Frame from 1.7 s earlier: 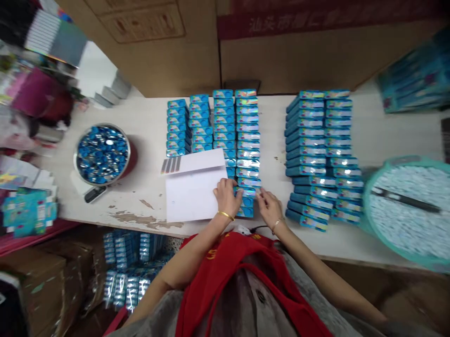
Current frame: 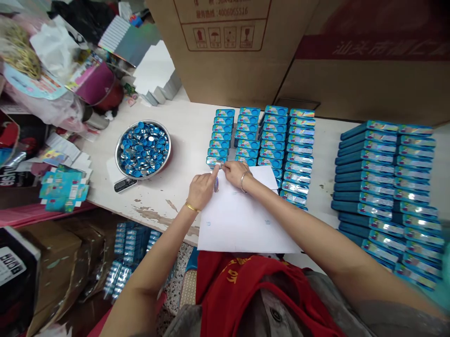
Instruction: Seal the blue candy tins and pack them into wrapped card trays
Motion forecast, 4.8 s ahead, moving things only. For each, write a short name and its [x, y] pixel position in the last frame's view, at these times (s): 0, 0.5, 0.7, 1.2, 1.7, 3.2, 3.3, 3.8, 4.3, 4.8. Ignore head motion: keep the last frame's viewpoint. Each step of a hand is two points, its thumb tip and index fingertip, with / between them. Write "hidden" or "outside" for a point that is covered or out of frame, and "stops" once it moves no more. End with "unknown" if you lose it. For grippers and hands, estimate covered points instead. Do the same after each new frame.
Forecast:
white sticker backing sheet: [243, 212] [239, 217] [238, 213] [232, 197] stops
holographic seal strip: hidden [209, 187] [210, 188] [274, 234] [305, 244] [305, 235] [305, 235] [305, 235] [305, 235] hidden
holographic seal strip: hidden hidden hidden [241, 206] [298, 218] [319, 256] [310, 250] [299, 243] [293, 241] hidden
left hand: [213, 182]/[220, 167] [207, 178]/[208, 159] [208, 188]/[206, 168] [267, 236]/[243, 204] [292, 241]/[287, 214] [296, 240]/[290, 241] [290, 239]/[287, 241] [282, 235]/[281, 235] [294, 239]/[288, 221] [299, 238]/[303, 197]
right hand: [223, 167]/[223, 173] [215, 171]/[215, 177] [217, 167]/[217, 174] [298, 227]/[277, 221] [319, 248]/[313, 250] [327, 253]/[316, 255] [320, 249]/[313, 253] [305, 240]/[301, 242] [313, 229]/[307, 214] [294, 119]/[299, 104]

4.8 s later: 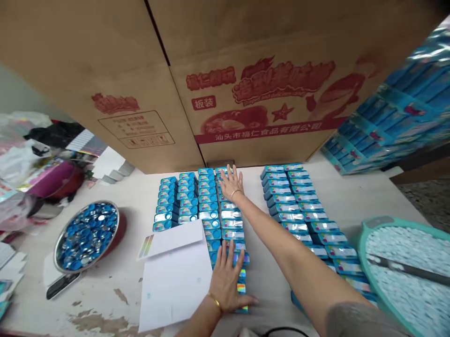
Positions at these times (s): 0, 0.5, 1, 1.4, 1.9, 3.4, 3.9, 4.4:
white sticker backing sheet: [176, 274] [176, 274] [176, 274] [176, 274] [176, 274] [198, 283] [210, 298] [219, 271]
group of blue candy tins: [228, 184] [231, 185] [249, 185] [256, 187] stops
group of blue candy tins: [232, 221] [232, 221] [232, 221] [240, 222] [250, 222] [272, 217] stops
group of blue candy tins: [236, 276] [244, 271] [278, 269] [280, 269] [283, 277] [287, 273] stops
left hand: [256, 304]/[245, 251] [269, 304]/[252, 252] [313, 302]/[289, 251] [245, 248]/[249, 211] [252, 242]/[258, 213] [161, 252]/[157, 253] [176, 254]/[183, 247] [166, 238]/[161, 224]
right hand: [220, 182]/[221, 170] [221, 183]/[222, 174] [241, 185]/[241, 175] [250, 189]/[252, 177] [269, 257]/[266, 243] [214, 276]/[211, 261] [187, 245]/[190, 253] [194, 225]/[196, 233]

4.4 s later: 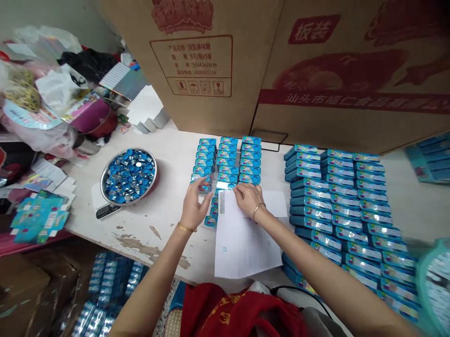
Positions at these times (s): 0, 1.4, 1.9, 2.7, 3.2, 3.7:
white sticker backing sheet: [250, 234] [236, 226] stops
holographic seal strip: [214, 185] [256, 166] stops
holographic seal strip: hidden [238, 140] [243, 142] [244, 146] [260, 153] [254, 158]
left hand: [212, 194]/[209, 180] [250, 162]/[234, 148] [250, 162]/[242, 147] [250, 160]/[243, 149] [252, 152]/[251, 154] [249, 158]/[241, 150]
right hand: [235, 189]/[235, 197] [280, 161]/[267, 171] [266, 164]/[262, 171] [264, 166]/[262, 165] [269, 152]/[266, 161] [263, 160]/[260, 159]

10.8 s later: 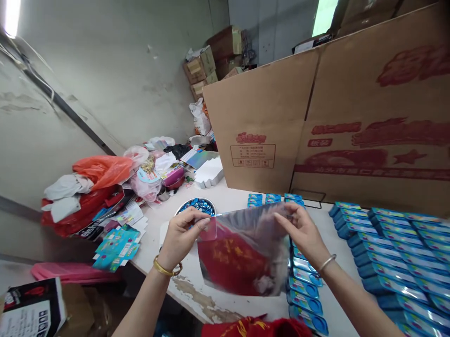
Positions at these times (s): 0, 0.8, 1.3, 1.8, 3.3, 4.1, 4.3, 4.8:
holographic sticker sheet: [243, 251] [233, 265] [236, 271] [261, 256] [266, 237] [263, 234] stops
holographic seal strip: hidden hidden hidden hidden [290, 202] [298, 194] [303, 188] [301, 187]
left hand: [211, 221]/[212, 222] [225, 215]/[218, 216] [235, 218]/[232, 209] [260, 215]/[258, 216] [289, 201]/[291, 203] [292, 190]/[288, 193] [295, 186]/[293, 188] [294, 186]/[293, 187]
right hand: [275, 214]/[278, 203] [253, 229]/[253, 235] [252, 224]/[257, 232] [259, 216]/[263, 221] [291, 195]/[295, 206] [306, 193]/[303, 201] [310, 187]/[311, 195] [306, 186]/[308, 192]

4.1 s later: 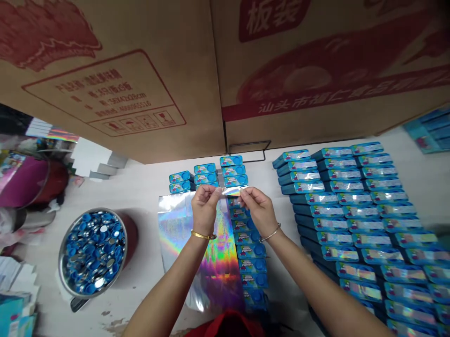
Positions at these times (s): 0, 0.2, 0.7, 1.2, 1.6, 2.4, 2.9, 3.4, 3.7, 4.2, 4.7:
holographic seal strip: [231, 191] [237, 172] [235, 158] stops
holographic seal strip: hidden hidden hidden hidden hidden [219, 193] [242, 171] [238, 170] [237, 170] [233, 171] [233, 171]
left hand: [221, 188]/[216, 192] [225, 171]/[224, 175] [226, 159]/[226, 161] [225, 161]/[215, 151] [214, 193]/[218, 188] [209, 198]/[205, 201] [232, 171]/[231, 176] [231, 170]/[221, 162] [229, 171]/[222, 161] [207, 188]/[210, 185] [208, 200]/[212, 195]
right hand: [243, 191]/[240, 200] [247, 169]/[249, 179] [242, 155]/[245, 162] [247, 169]/[239, 165] [223, 194]/[221, 187] [236, 192]/[228, 187] [251, 169]/[253, 177] [246, 168]/[248, 166] [244, 173]/[247, 166] [226, 200]/[222, 191] [218, 204]/[216, 192]

